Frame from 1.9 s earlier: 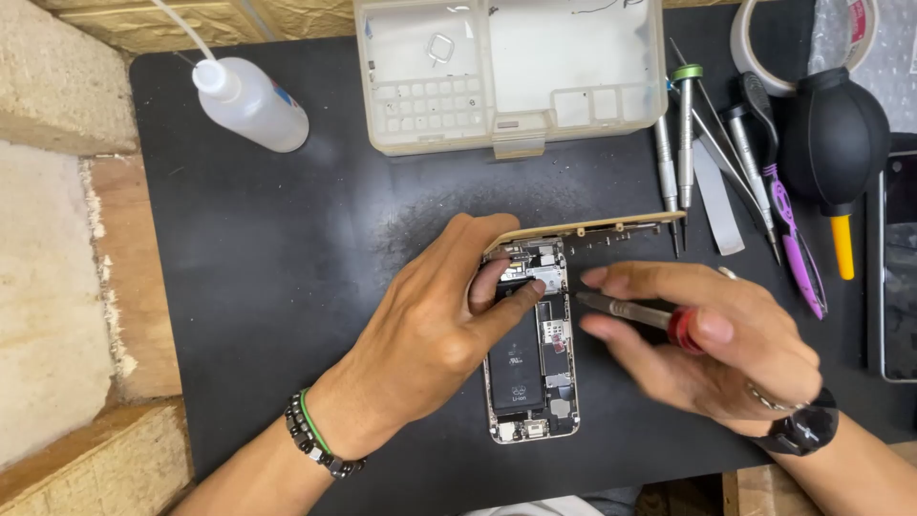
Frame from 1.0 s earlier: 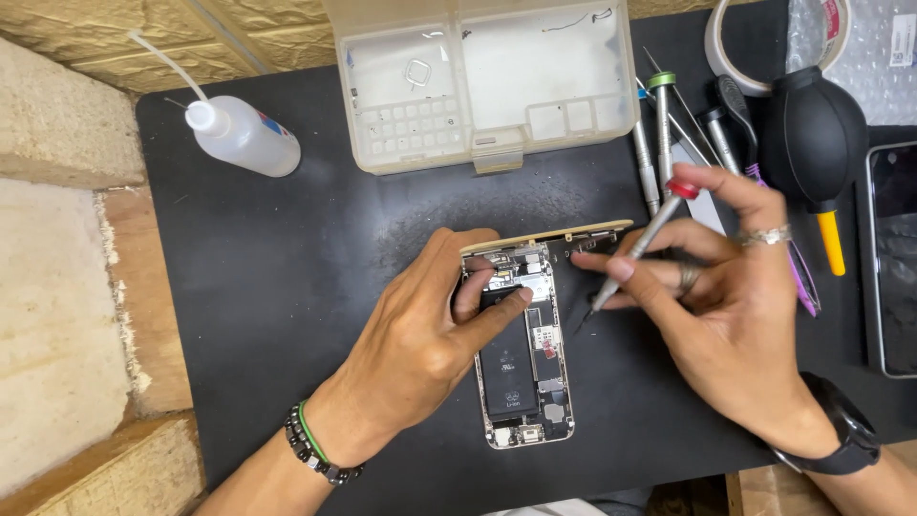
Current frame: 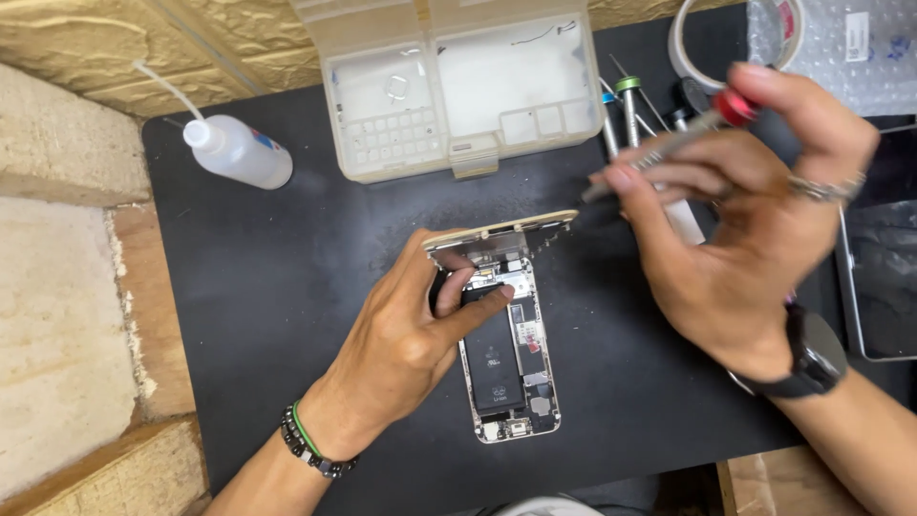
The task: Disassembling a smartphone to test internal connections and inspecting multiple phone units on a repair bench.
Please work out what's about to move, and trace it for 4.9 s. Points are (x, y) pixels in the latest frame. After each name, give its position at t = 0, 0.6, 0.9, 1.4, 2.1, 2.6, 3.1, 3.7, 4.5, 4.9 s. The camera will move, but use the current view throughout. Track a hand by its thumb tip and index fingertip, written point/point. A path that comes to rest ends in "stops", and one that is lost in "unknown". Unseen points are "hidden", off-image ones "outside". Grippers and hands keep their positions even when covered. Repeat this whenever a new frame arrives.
red-capped silver screwdriver: (662, 151) (624, 142) (614, 143) (611, 146) (615, 143) (647, 139) (646, 139) (650, 143) (660, 144) (649, 205)
left hand: (468, 278)/(513, 280) (472, 276)/(515, 271) (475, 276)/(516, 271) (476, 275)/(511, 269) (476, 273)/(510, 270) (476, 272)/(509, 272) (473, 271)/(509, 272) (477, 275)/(508, 271) (479, 276)/(501, 271) (492, 290)/(489, 256)
right hand: (611, 162)/(745, 84) (587, 166)/(692, 98) (582, 159)/(682, 99) (580, 164)/(681, 106) (584, 156)/(682, 100) (617, 145)/(722, 73) (614, 148)/(716, 79) (617, 148)/(720, 92) (627, 149)/(741, 87) (628, 221)/(711, 139)

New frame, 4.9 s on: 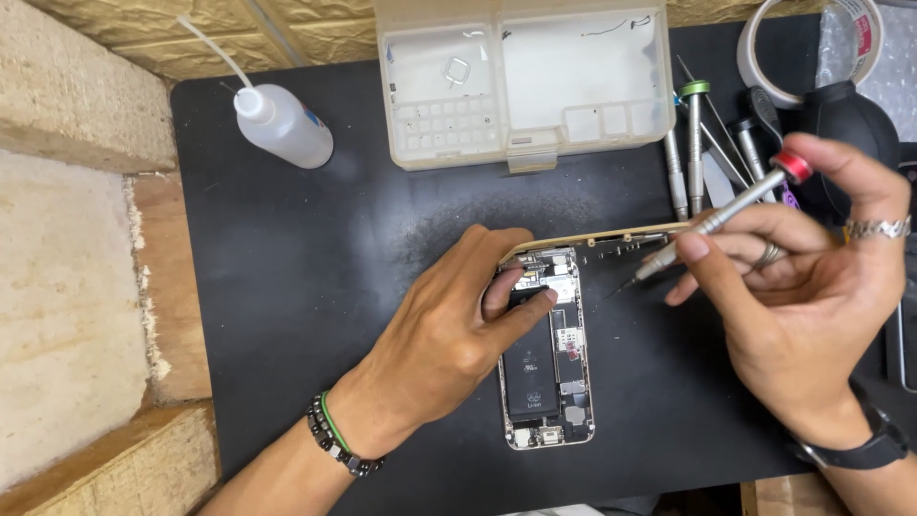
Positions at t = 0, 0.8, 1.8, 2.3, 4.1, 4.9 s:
red-capped silver screwdriver: (716, 219) (655, 240) (668, 283) (679, 286) (649, 319) (633, 345)
right hand: (689, 234)/(797, 156) (635, 249)/(721, 190) (628, 274)/(762, 251) (638, 274)/(803, 263) (734, 317)/(634, 298) (581, 346)/(654, 333)

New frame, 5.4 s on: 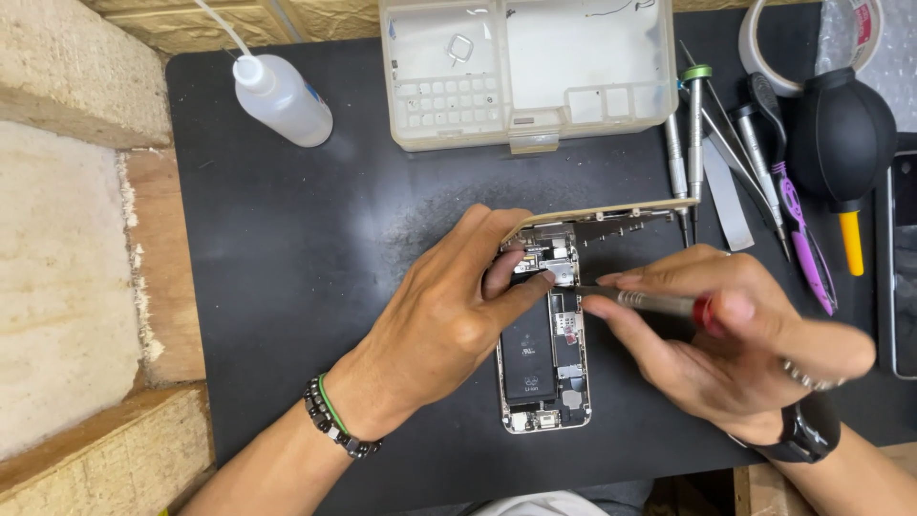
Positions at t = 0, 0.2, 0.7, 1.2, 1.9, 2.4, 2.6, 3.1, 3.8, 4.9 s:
red-capped silver screwdriver: (648, 301) (769, 223) (721, 125) (720, 125) (711, 122) (761, 155) (721, 201) (686, 208) (662, 215) (674, 227)
opened smartphone with gold-edged screen: (545, 318) (547, 319) (566, 323) (567, 321) (566, 319) (551, 318) (547, 316) (545, 316) stops
left hand: (536, 272)/(544, 243) (533, 271)/(539, 245) (527, 257)/(565, 258) (535, 257)/(566, 251) (526, 255)/(568, 255) (530, 267)/(548, 264) (526, 264)/(545, 271) (527, 260)/(548, 264) (541, 273)/(541, 236) (540, 279)/(541, 237)
right hand: (664, 293)/(643, 288) (701, 218)/(835, 189) (666, 130)/(813, 45) (661, 139)/(823, 75) (659, 133)/(802, 67) (740, 169)/(870, 99) (712, 210)/(805, 155) (671, 217)/(776, 171) (657, 217)/(756, 178) (640, 228)/(758, 195)

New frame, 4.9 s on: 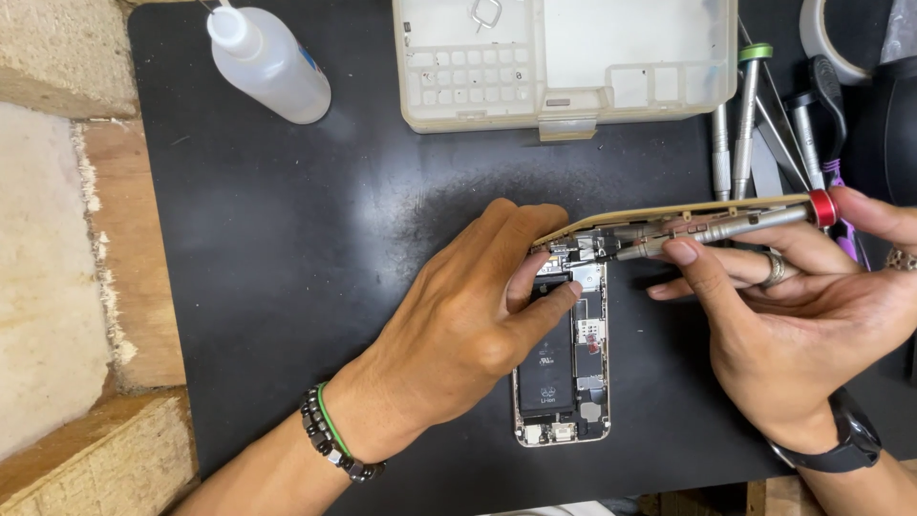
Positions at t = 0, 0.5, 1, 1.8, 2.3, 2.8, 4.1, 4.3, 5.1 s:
red-capped silver screwdriver: (716, 231) (716, 233) (714, 230) (717, 254) (705, 298) (670, 313) (650, 320) (665, 315) (829, 280)
right hand: (675, 229)/(823, 201) (669, 230)/(812, 200) (675, 222)/(816, 199) (666, 230)/(804, 230) (794, 315)/(683, 281) (640, 347)/(652, 272) (603, 317)/(630, 287) (606, 315)/(653, 296) (730, 254)/(915, 259)

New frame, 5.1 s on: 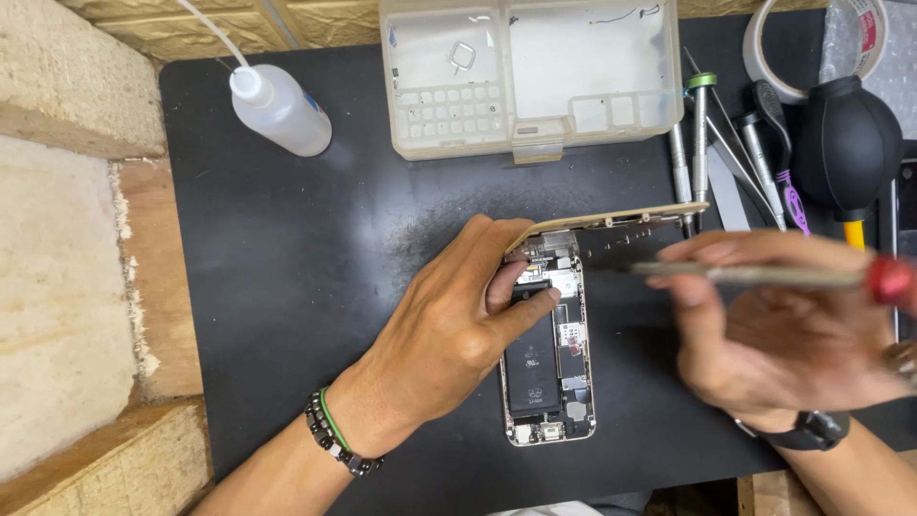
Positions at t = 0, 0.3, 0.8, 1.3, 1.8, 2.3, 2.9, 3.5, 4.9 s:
red-capped silver screwdriver: (759, 274) (782, 154) (743, 153) (706, 151) (711, 145) (777, 181) (768, 325) (730, 298) (713, 278)
opened smartphone with gold-edged screen: (549, 330) (556, 335) (567, 340) (571, 342) (569, 341) (562, 336) (558, 334) (546, 332) (544, 332)
left hand: (541, 287)/(549, 248) (537, 275)/(559, 274) (541, 273)/(575, 267) (541, 273)/(577, 269) (536, 270)/(579, 271) (528, 272)/(573, 276) (528, 276)/(570, 278) (534, 286)/(547, 256) (537, 290)/(547, 256)
right hand: (682, 256)/(817, 251) (725, 157)/outside (690, 164)/(810, 138) (662, 165)/(817, 129) (668, 159)/(834, 128) (724, 192)/outside (727, 325)/(863, 339) (695, 293)/(742, 310) (681, 273)/(848, 278)

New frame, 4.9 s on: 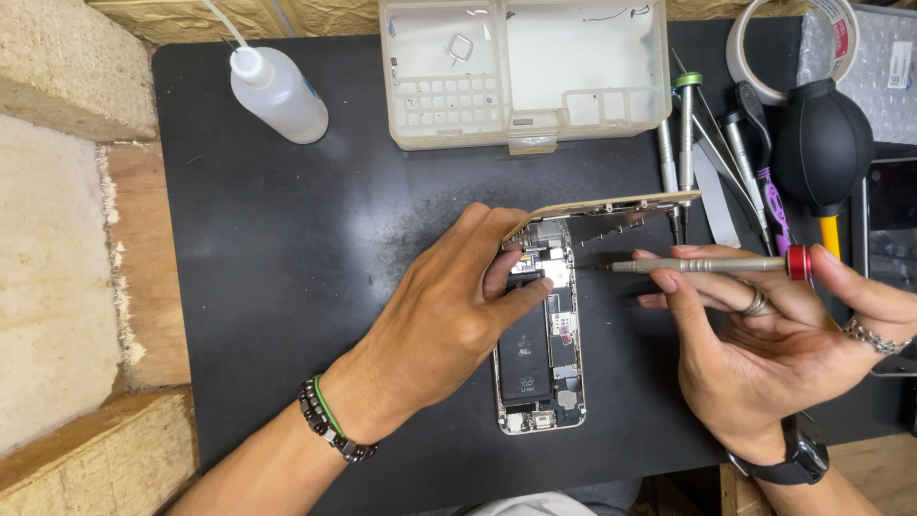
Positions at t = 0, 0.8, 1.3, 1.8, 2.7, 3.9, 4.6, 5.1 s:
red-capped silver screwdriver: (702, 265) (704, 264) (701, 261) (701, 259) (698, 252) (712, 244) (722, 248) (729, 241)
opened smartphone with gold-edged screen: (540, 318) (538, 320) (538, 320) (539, 320) (538, 320) (542, 327) (549, 323) (549, 340)
left hand: (534, 277)/(544, 243) (532, 277)/(545, 243) (535, 279)/(547, 243) (534, 281)/(547, 243) (533, 277)/(544, 244) (519, 259)/(557, 266) (526, 258)/(558, 267) (512, 262)/(531, 281)
right hand: (671, 262)/(829, 262) (672, 257)/(826, 267) (674, 256)/(818, 260) (676, 253)/(825, 258) (677, 247)/(814, 249) (692, 243)/(816, 233) (699, 243)/(842, 235) (706, 245)/(834, 233)

